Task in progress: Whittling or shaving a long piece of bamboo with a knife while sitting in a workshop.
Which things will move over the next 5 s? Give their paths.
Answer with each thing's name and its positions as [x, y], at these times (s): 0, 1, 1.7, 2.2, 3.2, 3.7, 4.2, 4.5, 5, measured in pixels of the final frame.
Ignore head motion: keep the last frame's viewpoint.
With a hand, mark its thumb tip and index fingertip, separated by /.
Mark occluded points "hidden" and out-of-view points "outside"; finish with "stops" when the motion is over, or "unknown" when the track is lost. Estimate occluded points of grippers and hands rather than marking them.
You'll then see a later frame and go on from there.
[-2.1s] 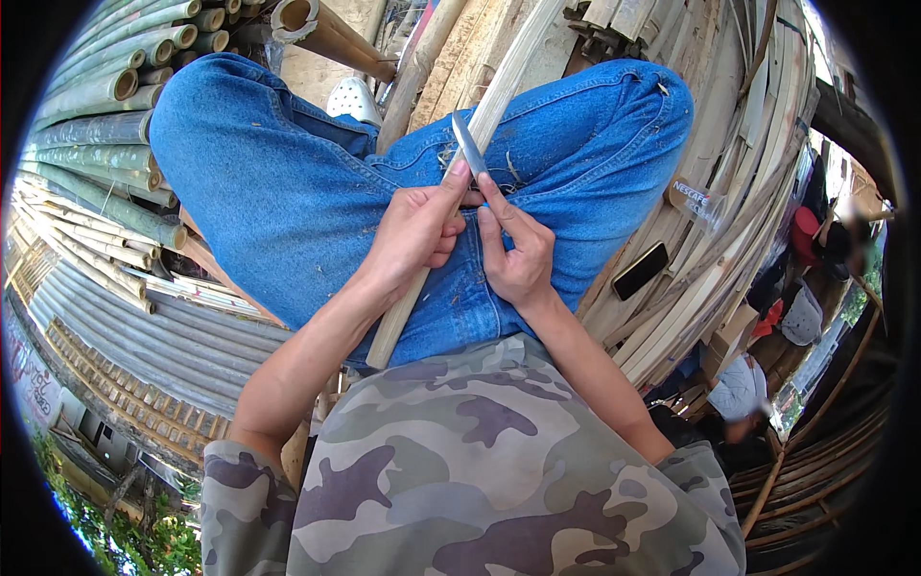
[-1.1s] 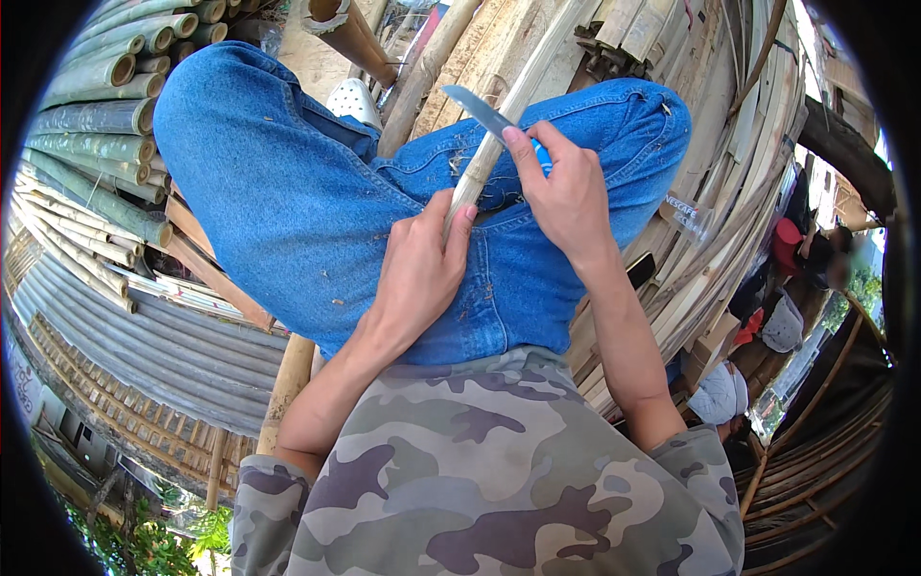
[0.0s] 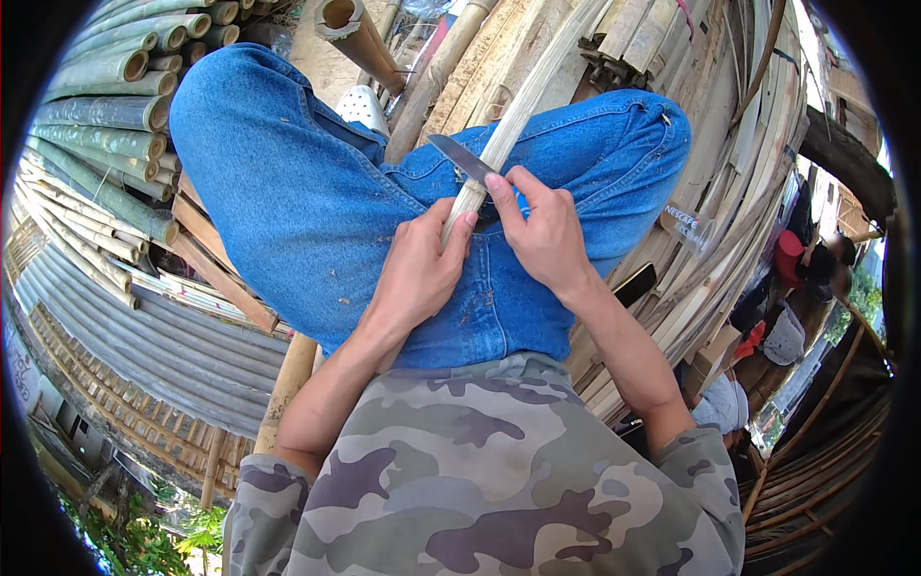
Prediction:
long pale bamboo strip: [498, 147] [489, 157] [490, 148] [485, 149] [496, 133] [493, 146] [493, 147] [495, 145] [483, 171]
knife with blue handle: [492, 180] [522, 146] [539, 125] [531, 139] [508, 169] [491, 195] [482, 203] [490, 191] [517, 166]
left hand: [470, 210]/[463, 230] [468, 211]/[460, 236] [467, 209]/[465, 232] [450, 196]/[466, 226] [445, 197]/[457, 231] [447, 194]/[459, 229] [444, 198]/[469, 220] [462, 212]/[475, 226] [460, 250]/[448, 209]
right hand: [498, 162]/[512, 183] [507, 159]/[521, 184] [520, 144]/[532, 170] [523, 154]/[532, 185] [519, 163]/[528, 191] [508, 178]/[519, 204] [504, 178]/[517, 204] [497, 187]/[514, 209] [521, 165]/[532, 190]

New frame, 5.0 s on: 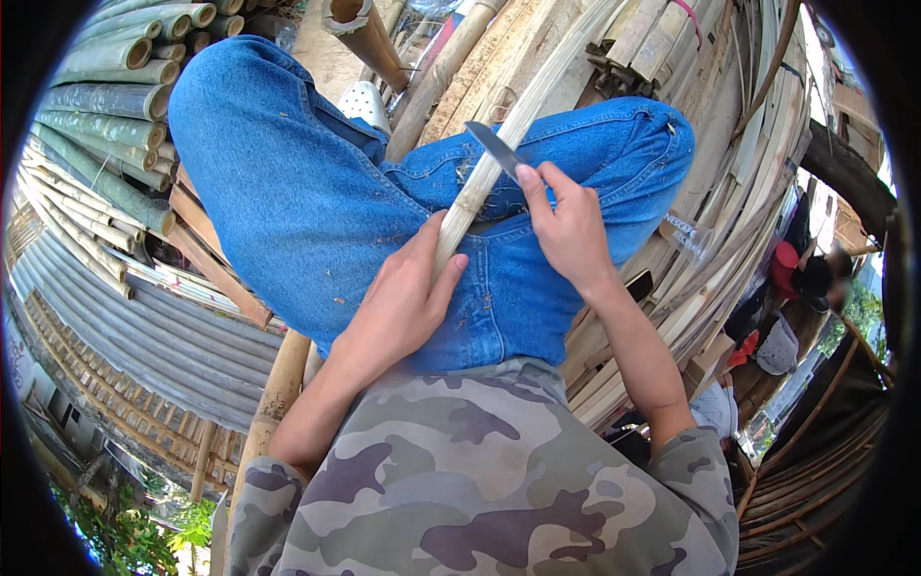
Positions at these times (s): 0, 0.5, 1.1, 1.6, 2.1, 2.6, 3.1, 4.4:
long pale bamboo strip: [486, 173] [484, 166] [491, 159] [478, 176] [482, 157] [491, 144] stops
knife with blue handle: [521, 170] [523, 157] [468, 229] [547, 141] [471, 193] [458, 187] [469, 191] [469, 206]
left hand: [460, 252]/[449, 210] [431, 284]/[416, 240] [430, 285]/[420, 242] [348, 241]/[352, 207] [427, 154]/[456, 152] [458, 194]/[469, 200] [430, 172]/[469, 183] [449, 193]/[473, 203]
right hand: [525, 169]/[534, 194] [526, 155]/[537, 188] [469, 225]/[490, 247] [550, 143]/[533, 145] [480, 238]/[469, 191] [474, 221]/[460, 179] [488, 215]/[479, 180] [483, 231]/[470, 196]

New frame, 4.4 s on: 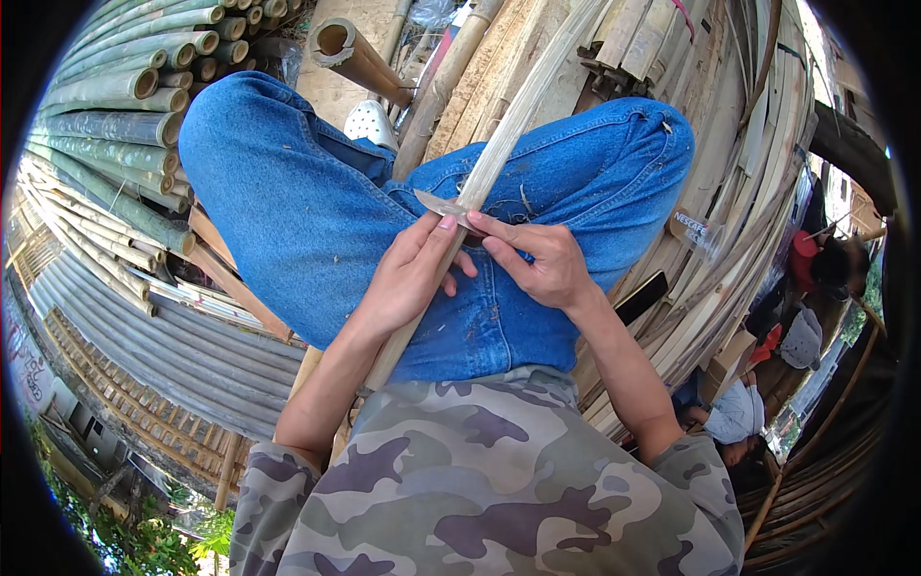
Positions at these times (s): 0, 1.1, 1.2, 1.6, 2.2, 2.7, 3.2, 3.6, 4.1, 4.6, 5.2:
long pale bamboo strip: [492, 158] [494, 153] [495, 151] [497, 149] [493, 146] [495, 153] [496, 153] [494, 152] [497, 142] [541, 61] outside
knife with blue handle: [472, 220] [469, 219] [470, 213] [470, 220] [467, 211] [468, 217] [470, 215] [470, 212] [469, 207] [525, 212] [470, 149]
left hand: [451, 209]/[477, 216] [452, 218]/[465, 235] [453, 217]/[467, 239] [457, 217]/[471, 237] [454, 209]/[464, 236] [456, 219]/[474, 219] [457, 213]/[469, 232] [456, 205]/[471, 230] [457, 201]/[471, 224] [455, 207]/[456, 228] [412, 96]/[424, 119]
right hand: [486, 243]/[472, 210] [488, 245]/[468, 217] [490, 241]/[470, 212] [487, 243]/[469, 215] [485, 234]/[470, 204] [487, 241]/[469, 217] [484, 240]/[468, 213] [484, 237]/[470, 208] [486, 231]/[470, 205] [519, 190]/[514, 153] [444, 169]/[446, 174]

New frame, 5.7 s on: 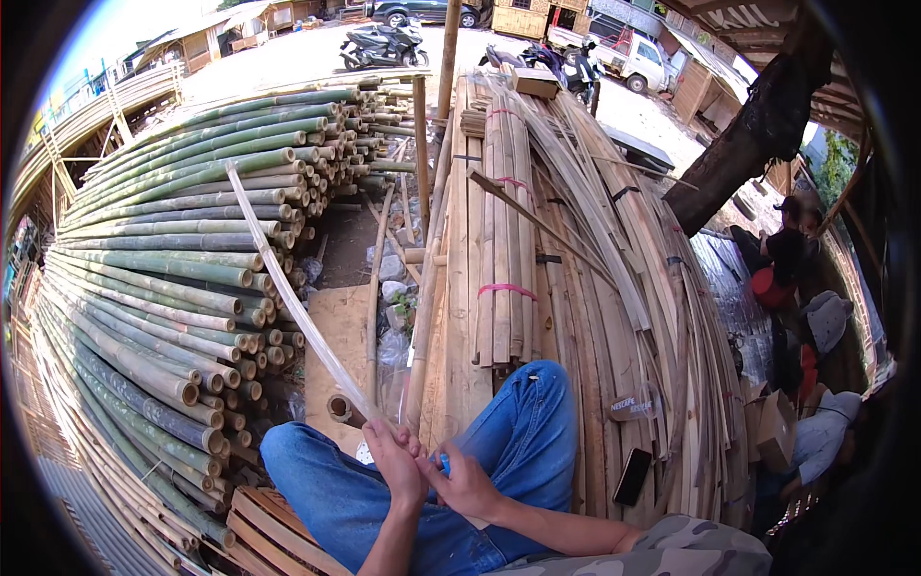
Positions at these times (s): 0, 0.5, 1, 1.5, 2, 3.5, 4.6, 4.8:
long pale bamboo strip: [319, 346] [345, 328] [379, 341] [400, 341] [395, 299] [399, 318] [462, 310] [467, 340]
knife with blue handle: [437, 458] [472, 453] [493, 459] [501, 456] [506, 466] [472, 400] [486, 405] [494, 410]
left hand: [376, 417]/[389, 424] [409, 444]/[421, 411] [432, 449]/[431, 405] [412, 397]/[402, 355] [388, 271]/[397, 271] [395, 305]/[413, 313] [476, 483]/[458, 478] [484, 484]/[465, 476]
right hand: [420, 458]/[438, 466] [447, 465]/[466, 467] [469, 470]/[493, 477] [477, 468]/[503, 478] [479, 473]/[498, 484] [444, 405]/[459, 414] [467, 402]/[477, 411] [490, 415]/[487, 421]

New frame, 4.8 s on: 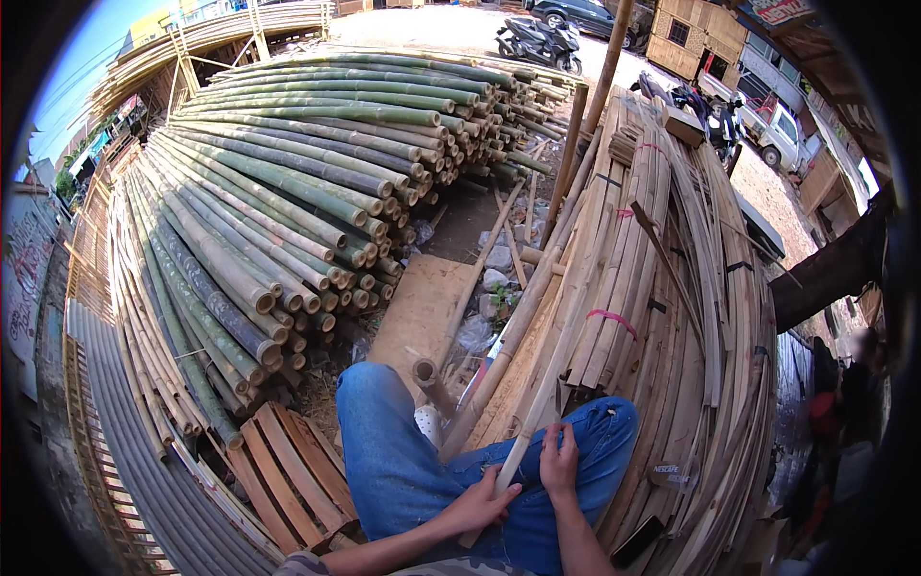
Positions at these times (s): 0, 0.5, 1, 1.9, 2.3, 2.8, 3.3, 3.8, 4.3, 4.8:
long pale bamboo strip: [563, 346] [535, 398] [530, 405] [532, 406] [531, 407] [530, 410] [532, 413] [535, 411] [533, 397] [531, 391]
knife with blue handle: [558, 420] [530, 442] [531, 440] [529, 438] [525, 437] [528, 441] [529, 441] [530, 437] [513, 442] [516, 431]
left hand: [520, 486]/[503, 471] [510, 475]/[505, 457] [508, 459]/[510, 467] [517, 448]/[520, 447] [515, 449]/[516, 446] [514, 450]/[516, 452] [516, 449]/[518, 451] [519, 448]/[519, 447] [504, 448]/[508, 460] [502, 444]/[507, 453]
right hand: [553, 424]/[546, 428] [537, 440]/[539, 448] [534, 440]/[534, 448] [527, 437]/[529, 454] [525, 437]/[529, 454] [525, 441]/[528, 461] [527, 443]/[528, 462] [528, 437]/[527, 456] [515, 438]/[508, 453] [517, 446]/[516, 420]

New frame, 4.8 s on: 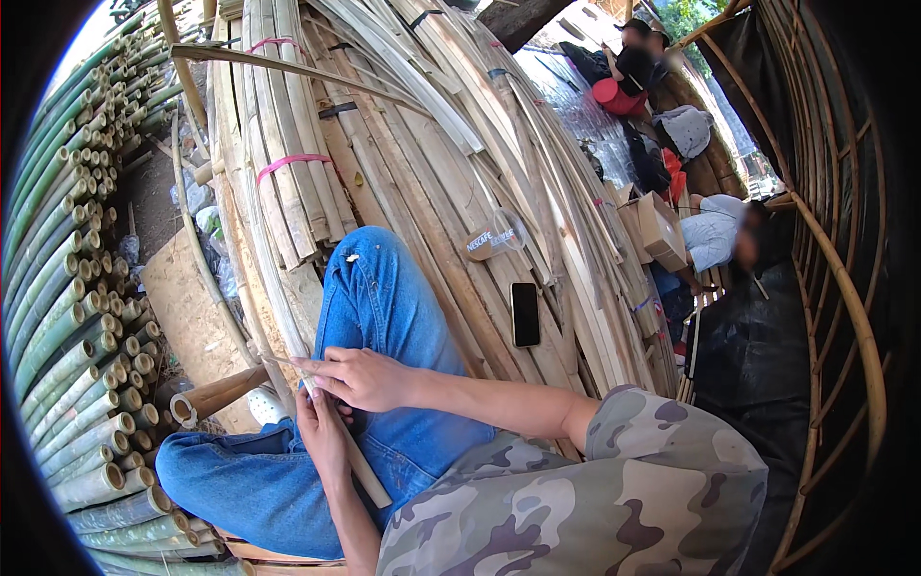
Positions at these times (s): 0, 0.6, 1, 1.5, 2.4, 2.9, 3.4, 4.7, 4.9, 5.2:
long pale bamboo strip: [282, 314] [286, 319] [281, 314] [285, 319] [292, 326] [299, 338] [298, 340] [330, 376] [324, 369] [307, 359]
knife with blue handle: [307, 366] [301, 382] [299, 356] [321, 386] [326, 377] [334, 380] [334, 377] [324, 359] [324, 361] [335, 376]
left hand: [312, 385]/[327, 383] [307, 391]/[317, 380] [294, 392]/[307, 382] [312, 387]/[329, 385] [293, 386]/[319, 380] [311, 387]/[339, 387] [306, 385]/[335, 392] [337, 508]/[270, 536] [357, 469]/[280, 475] [308, 391]/[328, 378]
right hand: [321, 378]/[297, 355] [316, 391]/[292, 378] [318, 381]/[292, 346] [322, 392]/[340, 394] [318, 383]/[349, 379] [331, 389]/[363, 380] [328, 386]/[361, 377] [324, 368]/[355, 359] [326, 368]/[358, 359] [330, 385]/[361, 376]

